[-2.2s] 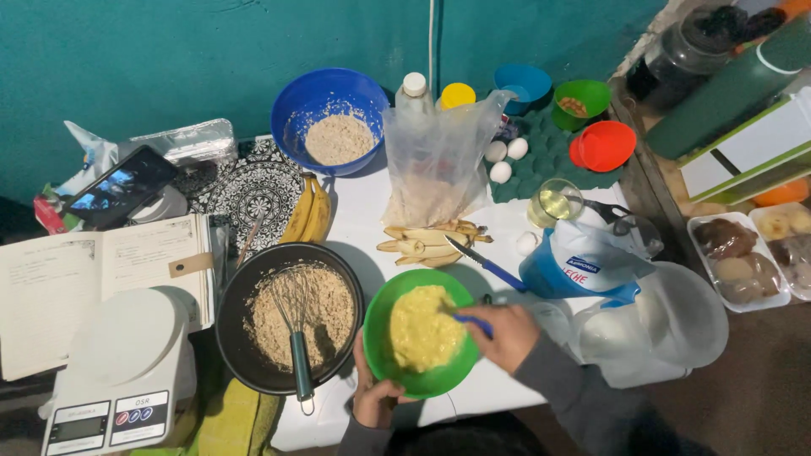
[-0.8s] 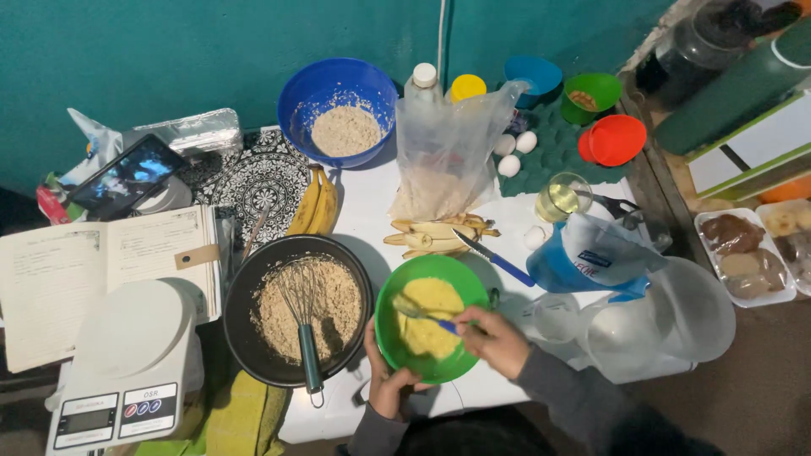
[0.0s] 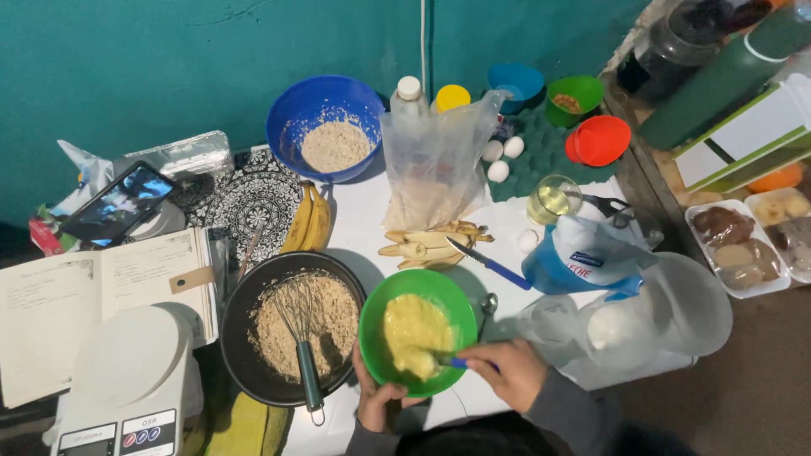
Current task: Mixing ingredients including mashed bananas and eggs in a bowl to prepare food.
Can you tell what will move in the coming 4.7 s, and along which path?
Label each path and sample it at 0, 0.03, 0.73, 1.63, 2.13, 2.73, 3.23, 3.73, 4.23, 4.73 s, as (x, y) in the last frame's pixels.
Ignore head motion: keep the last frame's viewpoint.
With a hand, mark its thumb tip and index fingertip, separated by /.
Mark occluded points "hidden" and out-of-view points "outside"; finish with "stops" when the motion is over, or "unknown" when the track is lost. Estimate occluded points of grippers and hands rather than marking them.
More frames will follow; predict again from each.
green mixing bowl: (417, 333) (418, 331) (427, 338) (431, 335) (429, 326) (438, 326) (434, 319) (417, 305) stops
blue-handled fork: (449, 362) (455, 341) (462, 340) (451, 336) (469, 322) (485, 310) (433, 266) stops
white egg: (498, 171) (498, 171) (498, 171) (498, 171) (498, 171) (498, 171) (498, 171) (497, 174) (595, 162) (589, 356)
left hand: (398, 392)/(365, 327) (398, 391)/(366, 328) (404, 402)/(370, 335) (403, 399)/(373, 334) (405, 388)/(373, 324) (415, 378)/(395, 326) (418, 379)/(392, 324) (408, 361)/(378, 344) (393, 352)/(377, 334) (387, 368)/(381, 352)
right hand: (474, 351)/(464, 342) (469, 359)/(459, 353) (485, 345)/(477, 332) (465, 343)/(455, 331) (483, 320)/(474, 312) (498, 310)/(490, 302) (522, 169)/(521, 169) (487, 175)/(506, 157) (618, 148)/(597, 148) (596, 359)/(597, 343)

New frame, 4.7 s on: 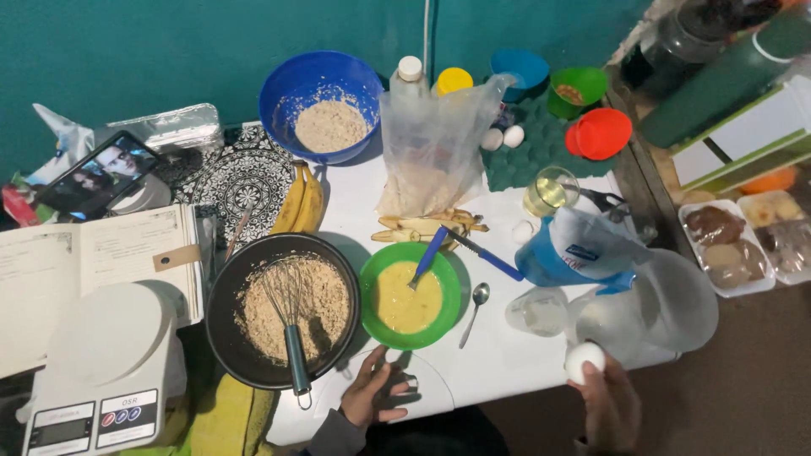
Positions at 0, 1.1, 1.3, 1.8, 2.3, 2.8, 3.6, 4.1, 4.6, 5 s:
white egg: (584, 362) (549, 364) (581, 347) (568, 321) (569, 325) (591, 328) (575, 331) (496, 255) (500, 226) (489, 216)
small translucent measuring cup: (537, 310) (537, 310) (537, 310) (537, 310) (537, 310) (537, 310) (537, 310) (537, 310) (546, 330) (536, 325)
left hand: (381, 364)/(375, 347) (407, 389)/(414, 373) (460, 373)/(468, 349) (561, 332)/(577, 306) (553, 331)/(572, 309) (546, 337)/(575, 333) (563, 341)/(570, 312) (507, 261)/(499, 243) (500, 239)/(498, 216) (494, 318)/(491, 297)
right hand: (590, 366)/(591, 350) (542, 367)/(558, 352) (598, 351)/(594, 331) (572, 331)/(573, 304) (569, 340)/(572, 304) (596, 341)/(588, 308) (570, 349)/(584, 314) (562, 362)/(581, 315) (540, 362)/(562, 304) (516, 347)/(546, 308)

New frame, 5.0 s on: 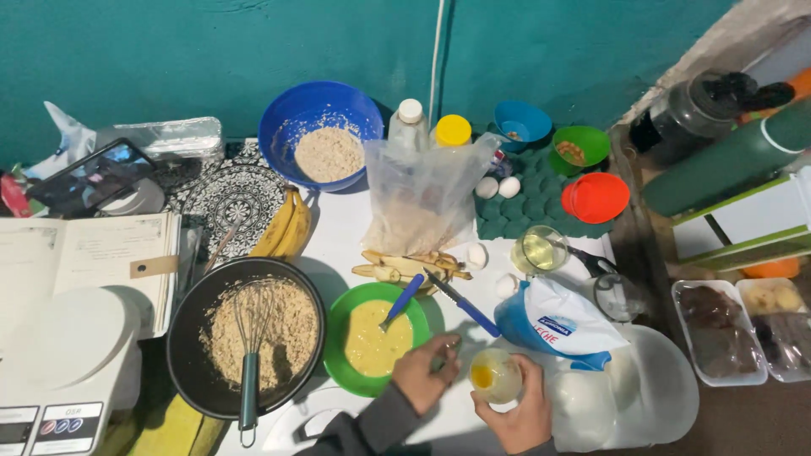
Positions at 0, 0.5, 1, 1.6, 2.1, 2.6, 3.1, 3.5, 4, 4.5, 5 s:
green mixing bowl: (375, 337) (375, 337) (375, 337) (375, 337) (375, 337) (375, 337) (371, 333) (386, 353) (378, 360) (368, 373) (353, 378)
blue-handled fork: (402, 301) (402, 301) (402, 301) (402, 301) (402, 301) (402, 301) (402, 301) (402, 301) (432, 372) (401, 406) (412, 376)
small translucent measuring cup: (495, 376) (433, 335) (414, 317) (406, 317) (414, 312) (446, 321) (494, 374) stops
left hand: (455, 361)/(455, 339) (353, 416)/(361, 408) (335, 420)/(345, 409) (333, 423)/(345, 408) (334, 424)/(346, 411) (336, 416)/(343, 399) (350, 362)/(355, 353) (359, 397)/(353, 353) (348, 407)/(340, 348) (339, 415)/(335, 351) (326, 427)/(324, 356)
right hand: (474, 396)/(510, 359) (428, 358)/(417, 320) (416, 348)/(378, 327) (408, 348)/(358, 342) (385, 350)/(343, 350) (420, 345)/(465, 299) (477, 393)/(523, 368) (425, 343)/(418, 317) (446, 392)/(429, 369) (421, 406)/(406, 380) (413, 419)/(401, 395)

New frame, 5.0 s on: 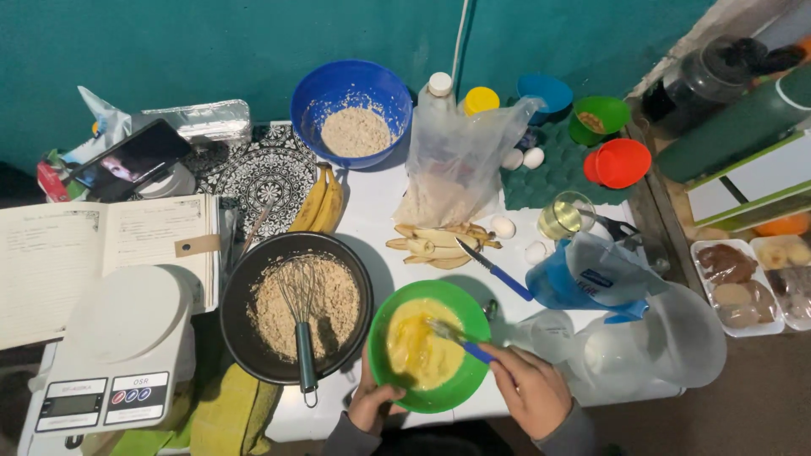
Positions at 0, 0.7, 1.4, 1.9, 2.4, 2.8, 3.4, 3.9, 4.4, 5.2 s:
green mixing bowl: (428, 346) (429, 357) (419, 338) (412, 342) (415, 344) (417, 345) (427, 347) (432, 357) (429, 356) (432, 372)
blue-handled fork: (470, 346) (473, 349) (464, 346) (455, 390) (466, 369) (462, 377) (467, 382) (476, 371) (485, 362) (481, 353)
left hand: (395, 395)/(382, 331) (397, 408)/(386, 338) (390, 392)/(378, 327) (388, 388)/(372, 325) (392, 396)/(374, 328) (393, 392)/(375, 327) (394, 395)/(378, 330) (395, 400)/(378, 332) (395, 404)/(378, 336) (394, 413)/(381, 347)
right hand: (486, 381)/(472, 360) (483, 376)/(471, 357) (478, 374)/(468, 351) (478, 385)/(465, 360) (481, 381)/(472, 358) (481, 389)/(468, 365) (483, 378)/(474, 360) (492, 378)/(480, 361) (497, 393)/(485, 374) (489, 378)/(477, 362)

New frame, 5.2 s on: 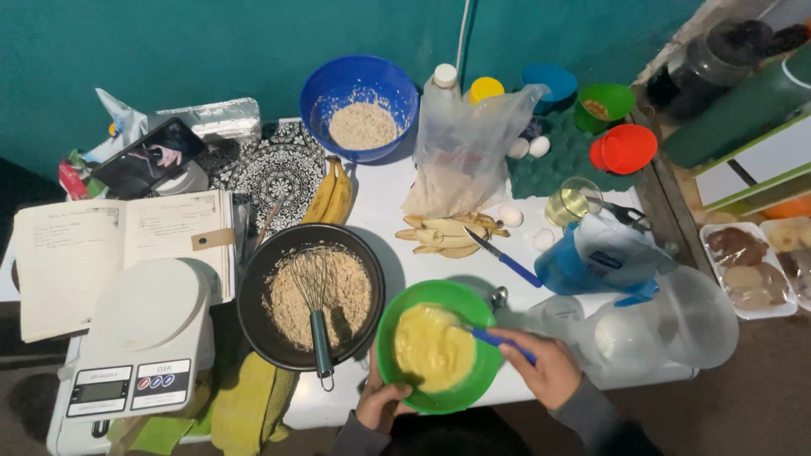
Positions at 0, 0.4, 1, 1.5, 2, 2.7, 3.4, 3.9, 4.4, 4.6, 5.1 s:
blue-handled fork: (487, 337) (477, 360) (477, 393) (473, 378) (486, 331) (492, 344) (488, 359) (481, 368) (480, 354) (479, 364) (475, 350)
right hand: (494, 360)/(482, 345) (496, 368)/(483, 353) (497, 380)/(485, 364) (493, 371)/(480, 354) (498, 354)/(484, 340) (507, 367)/(495, 352) (508, 361)/(496, 347) (503, 353)/(489, 340) (498, 357)/(482, 340) (499, 358)/(484, 345) (499, 338)/(483, 326)

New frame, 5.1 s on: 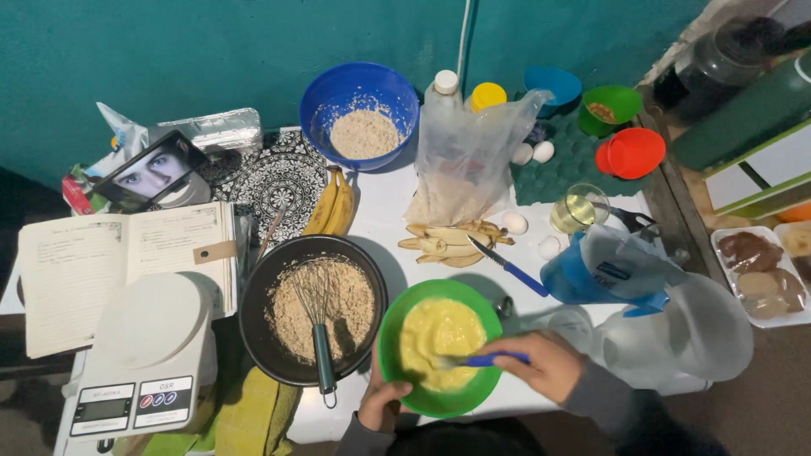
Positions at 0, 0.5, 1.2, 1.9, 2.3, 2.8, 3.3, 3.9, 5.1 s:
blue-handled fork: (479, 361) (487, 356) (491, 333) (492, 354) (496, 340) (486, 387) (478, 370) (484, 382) (490, 342)
right hand: (503, 349)/(486, 335) (502, 359)/(487, 343) (496, 359)/(484, 346) (508, 366)/(494, 351) (508, 367)/(495, 354) (506, 379)/(486, 359) (501, 371)/(484, 354) stops

